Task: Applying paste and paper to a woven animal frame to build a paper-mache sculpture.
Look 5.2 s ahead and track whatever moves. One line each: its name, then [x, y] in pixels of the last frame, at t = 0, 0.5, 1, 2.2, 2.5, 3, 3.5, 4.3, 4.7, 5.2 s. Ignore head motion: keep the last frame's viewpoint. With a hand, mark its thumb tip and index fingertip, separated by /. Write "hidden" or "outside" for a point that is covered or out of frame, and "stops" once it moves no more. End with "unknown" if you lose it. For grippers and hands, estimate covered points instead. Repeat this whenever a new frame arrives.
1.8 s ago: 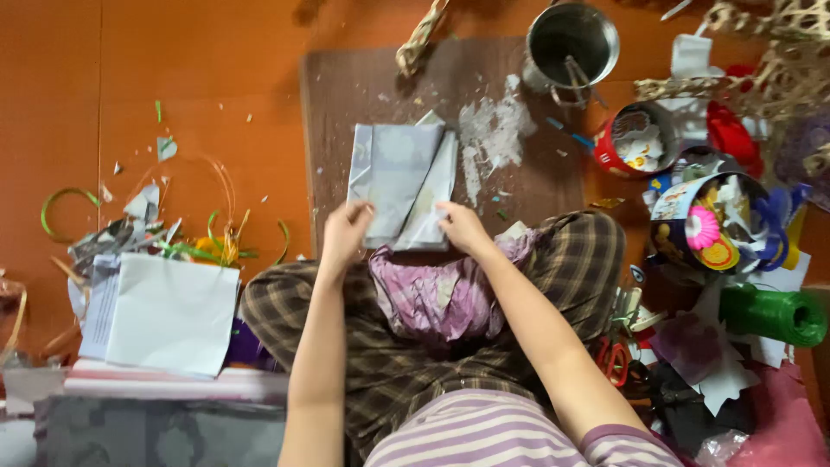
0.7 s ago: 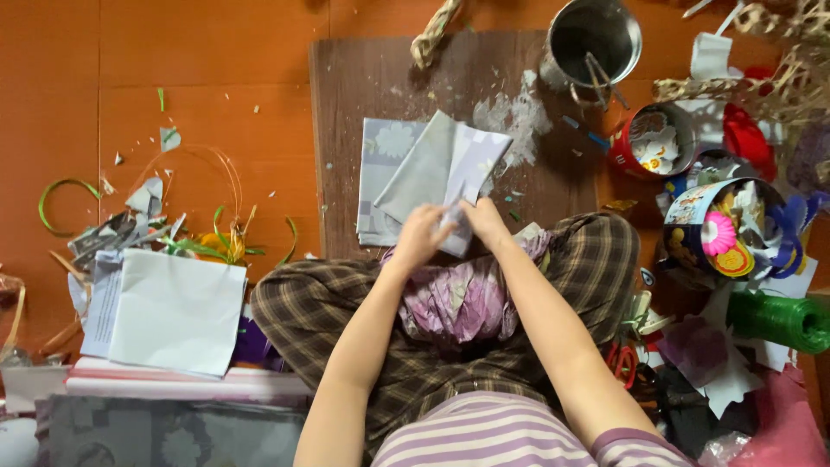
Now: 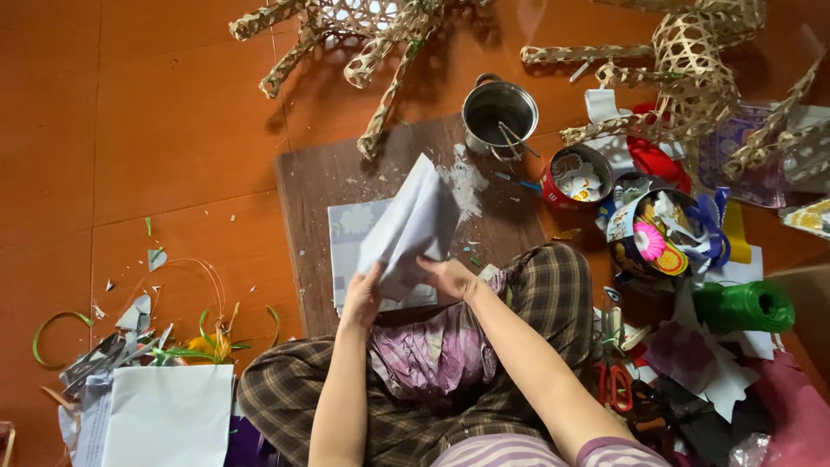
grey patterned paper sheet: [411, 230] [401, 251] [395, 257] [413, 273] [394, 268] [398, 266] [406, 271] [388, 258] [383, 277] [382, 295]
left hand: [376, 262]/[377, 257] [360, 276]/[358, 268] [353, 279]/[345, 270] [415, 302]/[415, 272] [382, 273]/[386, 276] [375, 262]/[386, 273] [379, 263]/[388, 277] [383, 262]/[387, 275] [350, 262]/[354, 265] [312, 271]/[319, 263]
right hand: [422, 261]/[424, 258] [451, 245]/[450, 237] [451, 245]/[453, 249] [420, 259]/[421, 256] [454, 230]/[443, 226] [417, 272]/[420, 253] [423, 263]/[429, 256] [416, 269]/[425, 256] [414, 279]/[422, 284] [412, 295]/[419, 298]

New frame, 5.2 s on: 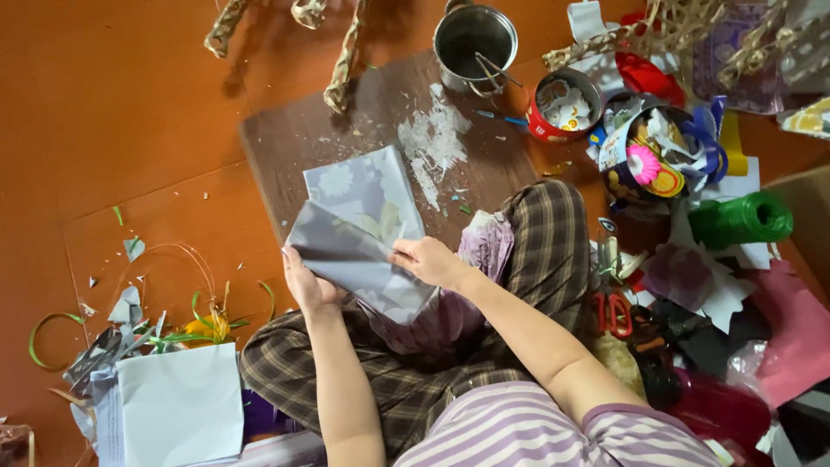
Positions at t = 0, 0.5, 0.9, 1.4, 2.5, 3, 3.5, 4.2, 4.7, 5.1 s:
grey patterned paper sheet: [361, 262] [367, 195] [386, 188] [380, 199] [352, 205] [350, 208] [361, 202] [412, 221] [419, 219] [426, 209]
red-handled scissors: [611, 297] [611, 297] [611, 297] [611, 297] hidden [605, 283] [577, 261] [451, 269] [449, 261] [464, 251]
left hand: [283, 246]/[291, 236] [384, 245]/[385, 249] [393, 245]/[395, 245] [383, 240]/[385, 237] [359, 233]/[358, 236] [363, 232]/[358, 231] [375, 236]/[373, 240] [400, 261]/[396, 270] [407, 256]/[402, 268] [419, 233]/[414, 221]
right hand: [390, 260]/[399, 261] [413, 219]/[417, 223] [422, 215]/[425, 218] [420, 221]/[423, 230] [562, 218]/[562, 215] [593, 305]/[607, 276] [567, 271]/[573, 256] [476, 294]/[476, 266] [472, 281]/[458, 267] [458, 275]/[448, 256]

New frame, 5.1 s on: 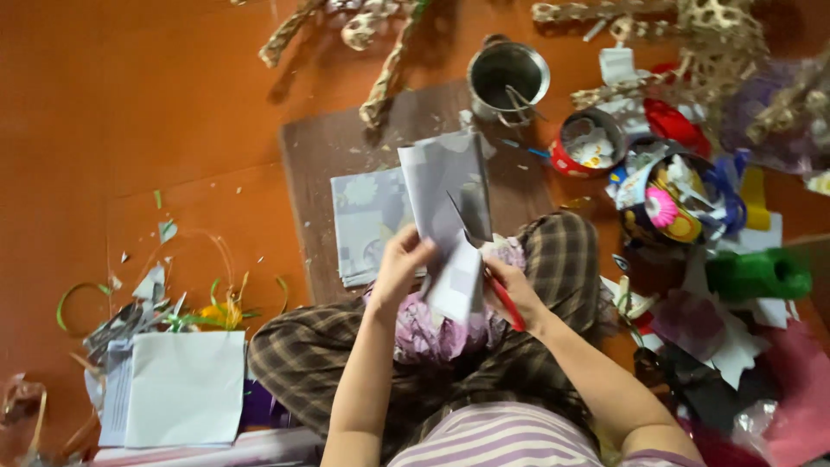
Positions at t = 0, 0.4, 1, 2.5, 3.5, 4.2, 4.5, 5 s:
grey patterned paper sheet: [449, 221] [545, 230] [640, 260] [440, 216] [391, 242] [405, 246] [406, 250] [406, 235]
red-handled scissors: [482, 263] [553, 214] [603, 281] hidden hidden hidden hidden hidden
left hand: [440, 243]/[436, 232] [529, 249]/[519, 246] [602, 263]/[593, 263] [377, 239]/[388, 226] [356, 240]/[357, 236] [360, 247]/[357, 240] [348, 245]/[351, 238] [355, 246]/[349, 231]
right hand: [473, 289]/[465, 269] [518, 273]/[514, 279] [583, 286]/[577, 287] [479, 229]/[478, 226] outside [451, 220]/[455, 219] [458, 215]/[457, 217] [455, 214]/[460, 212]

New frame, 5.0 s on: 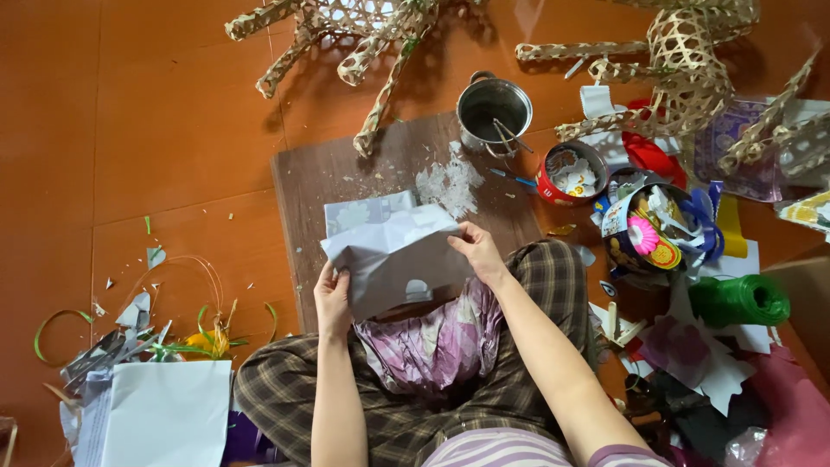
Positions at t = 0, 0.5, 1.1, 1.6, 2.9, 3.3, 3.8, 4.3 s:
grey patterned paper sheet: [396, 259] [401, 259] [408, 257] [411, 259] [389, 241] [383, 243] stops
blue pen-like tool: [515, 178] [515, 178] [515, 178] [515, 178] [515, 178] [515, 178] [541, 208] [545, 213]
left hand: [345, 270]/[339, 255] [364, 289]/[354, 269] [367, 281]/[353, 262] [362, 283]/[352, 268] [352, 271]/[340, 254] [345, 270]/[330, 258] [346, 270]/[335, 263] [345, 273]/[333, 267]
right hand: [444, 239]/[449, 237] outside [449, 215]/[440, 216] [448, 248]/[452, 248] [608, 245]/[617, 219] [507, 178]/[505, 161] [504, 179]/[513, 171] [503, 149]/[495, 148]

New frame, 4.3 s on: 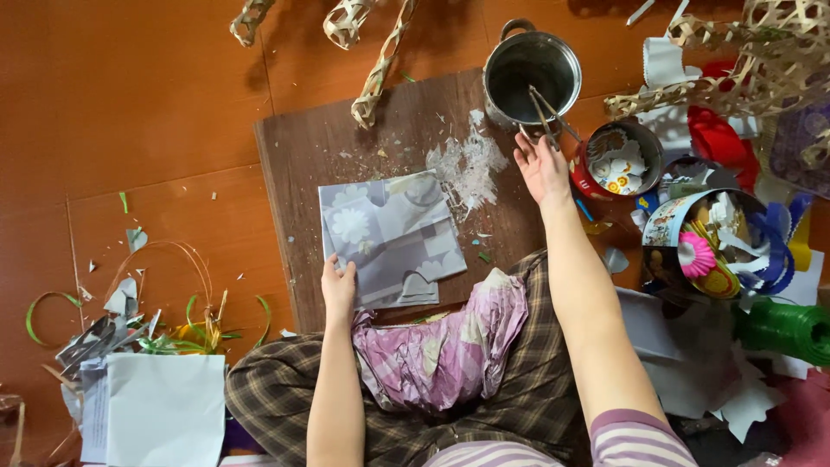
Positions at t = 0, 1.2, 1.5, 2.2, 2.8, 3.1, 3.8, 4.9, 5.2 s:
metal paste pot: [532, 79] [542, 131] stops
wooden paste applicator sticks: [545, 114] [545, 154] [518, 173] [515, 176] [521, 174] [523, 166] [534, 160] [411, 203] [441, 268]
left hand: [351, 265]/[338, 255] [352, 269]/[336, 245] [353, 264]/[338, 241] [354, 269]/[339, 248] [352, 269]/[338, 248] [351, 269]/[339, 248] [351, 258]/[338, 234] [405, 276]/[400, 249] [404, 275]/[402, 251]
right hand: [545, 132]/[534, 128] [569, 186]/[567, 176] [534, 218]/[537, 204] [525, 216]/[518, 211] [531, 214]/[521, 213] [535, 210]/[524, 207] [540, 207]/[530, 201] [453, 243]/[441, 218] [485, 298]/[469, 279]

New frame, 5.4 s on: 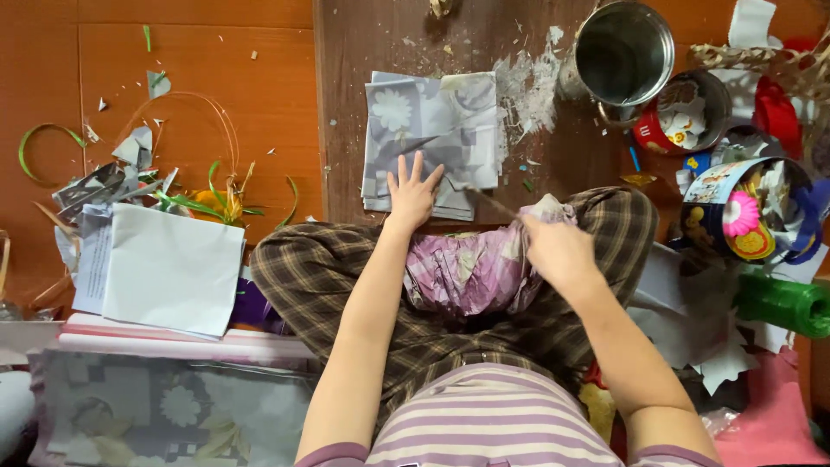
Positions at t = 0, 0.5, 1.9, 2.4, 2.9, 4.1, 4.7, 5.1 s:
wooden paste applicator sticks: [498, 205] [476, 143] [604, 94] [591, 111] [590, 102] [606, 113] [615, 110] [538, 123]
left hand: [438, 189]/[441, 168] [433, 191]/[434, 166] [435, 187]/[436, 168] [580, 262]/[622, 256] outside [398, 190]/[366, 176] [388, 169]/[380, 166] [379, 164]/[376, 158]
right hand: [537, 238]/[527, 229] [504, 190]/[501, 182] [607, 129]/[600, 126] [589, 154]/[579, 149] [586, 144]/[581, 136] [601, 159]/[594, 150] [608, 156]/[599, 149] [559, 176]/[553, 158]

